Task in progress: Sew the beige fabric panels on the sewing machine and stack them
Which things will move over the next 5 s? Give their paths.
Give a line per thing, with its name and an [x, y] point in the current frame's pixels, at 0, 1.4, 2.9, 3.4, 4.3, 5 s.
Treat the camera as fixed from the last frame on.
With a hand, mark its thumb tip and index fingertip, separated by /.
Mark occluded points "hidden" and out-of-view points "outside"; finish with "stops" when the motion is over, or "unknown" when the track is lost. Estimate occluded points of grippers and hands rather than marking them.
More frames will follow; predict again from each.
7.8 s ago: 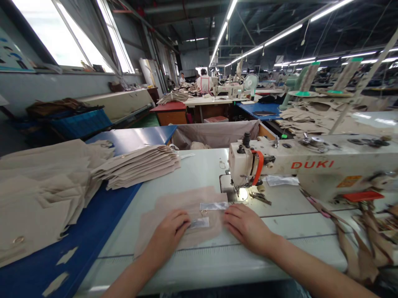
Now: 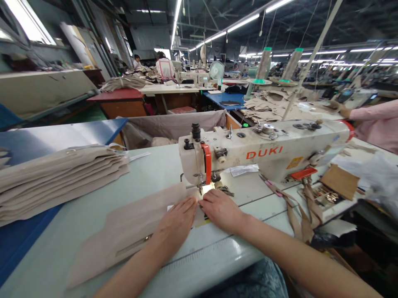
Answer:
beige fabric panel with zipper: [137, 230] [144, 219] outside [23, 171] [37, 166] [37, 166]
left hand: [190, 214]/[198, 203] [194, 206]/[204, 198] outside [37, 186]/[26, 172] unknown
right hand: [202, 209]/[203, 209] [205, 201]/[204, 202] [206, 211]/[201, 210] [204, 218]/[202, 210] [207, 218]/[204, 211] [160, 247]/[162, 237]

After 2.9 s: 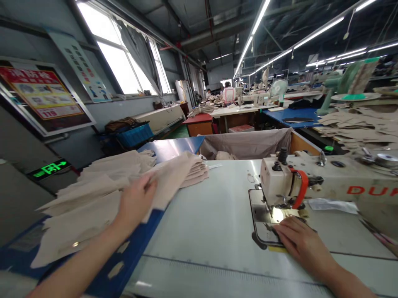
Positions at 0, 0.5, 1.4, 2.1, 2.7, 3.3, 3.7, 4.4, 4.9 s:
beige fabric panel with zipper: [163, 180] [173, 163] [176, 161] stops
beige fabric panel with zipper: [81, 228] [81, 228] hidden [202, 239] [213, 231] [214, 227] [216, 225] [218, 222] [222, 232]
white satin label: hidden hidden hidden hidden hidden hidden [321, 199] [319, 199] [258, 233]
left hand: [158, 183]/[161, 176] [174, 172]/[170, 163] unknown
right hand: [280, 232]/[273, 229] [280, 238]/[274, 229] [280, 240]/[275, 231] [243, 244]/[241, 237] [236, 236]/[242, 235] [262, 249]/[260, 241] [336, 203]/[333, 204] [338, 204]/[336, 208] [275, 234]/[274, 239]

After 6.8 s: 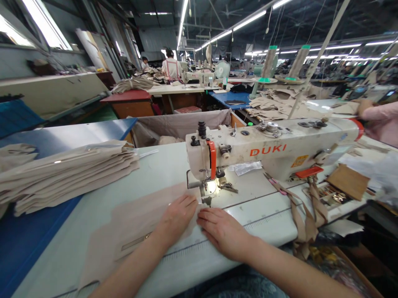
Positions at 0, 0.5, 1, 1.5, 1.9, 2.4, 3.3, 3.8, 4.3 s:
beige fabric panel with zipper: [143, 232] [143, 230] [145, 229] [154, 217] [153, 215] [154, 214] [138, 241] [107, 264] [50, 167]
white satin label: [194, 201] [174, 203] [176, 203] [182, 194] [182, 194] [182, 193] [190, 204] hidden hidden
left hand: [192, 209]/[197, 211] [192, 208]/[199, 207] [197, 214]/[202, 201] [202, 205]/[206, 194] [202, 205]/[207, 193] [203, 203]/[206, 192] [187, 223]/[191, 201] [78, 288]/[115, 254] [85, 158]/[81, 148]
right hand: [201, 232]/[194, 223] [203, 210]/[201, 209] [204, 205]/[203, 205] [209, 197]/[208, 197] [209, 196]/[209, 199] [209, 196]/[209, 198] [210, 199]/[209, 201] stops

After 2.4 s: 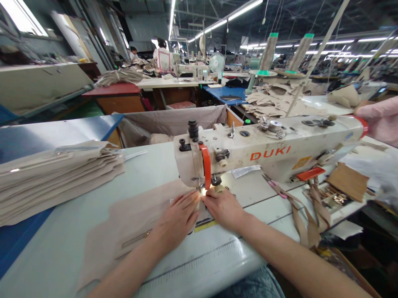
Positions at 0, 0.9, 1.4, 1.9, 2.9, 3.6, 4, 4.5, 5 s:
beige fabric panel with zipper: [142, 226] [123, 259] [86, 290] [8, 178] [22, 167] stops
beige fabric panel with zipper: hidden hidden hidden hidden hidden outside [110, 270] [129, 248] [130, 246]
white satin label: [174, 200] [183, 213] hidden hidden hidden hidden hidden hidden hidden
left hand: [198, 211]/[202, 197] [180, 235]/[184, 209] outside/[91, 281] [48, 166]/[43, 153] unknown
right hand: [205, 203]/[205, 204] [206, 207]/[204, 209] [207, 211]/[202, 213] [208, 209]/[203, 212] [206, 219]/[205, 212] [209, 209]/[207, 213] [243, 173]/[241, 172] [243, 170]/[241, 173] [241, 174]/[241, 177]

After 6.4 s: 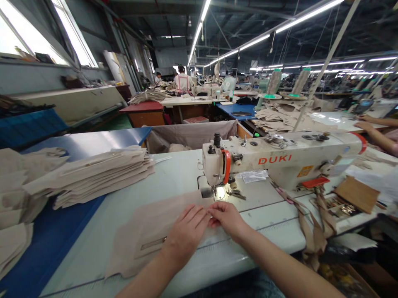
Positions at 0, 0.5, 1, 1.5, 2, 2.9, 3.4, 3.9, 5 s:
beige fabric panel with zipper: [159, 233] [160, 229] [159, 231] [160, 228] [160, 227] [166, 218] [168, 218] [169, 214] [156, 238]
white satin label: [208, 214] [209, 210] [206, 209] [189, 207] [188, 209] [191, 199] [193, 200] [194, 197] [199, 203]
left hand: [204, 223]/[211, 217] [205, 215]/[210, 215] [203, 215]/[208, 216] [204, 215]/[209, 216] [203, 215]/[210, 215] [210, 208]/[214, 198] [211, 210]/[215, 200] [212, 205]/[216, 197] [202, 227]/[208, 211]
right hand: [204, 207]/[206, 213] [212, 205]/[209, 208] [212, 242]/[207, 232] [213, 240]/[207, 231] [214, 234]/[209, 230] [217, 202]/[216, 203] [218, 202]/[218, 205] [218, 200]/[218, 201] [219, 203]/[217, 207]

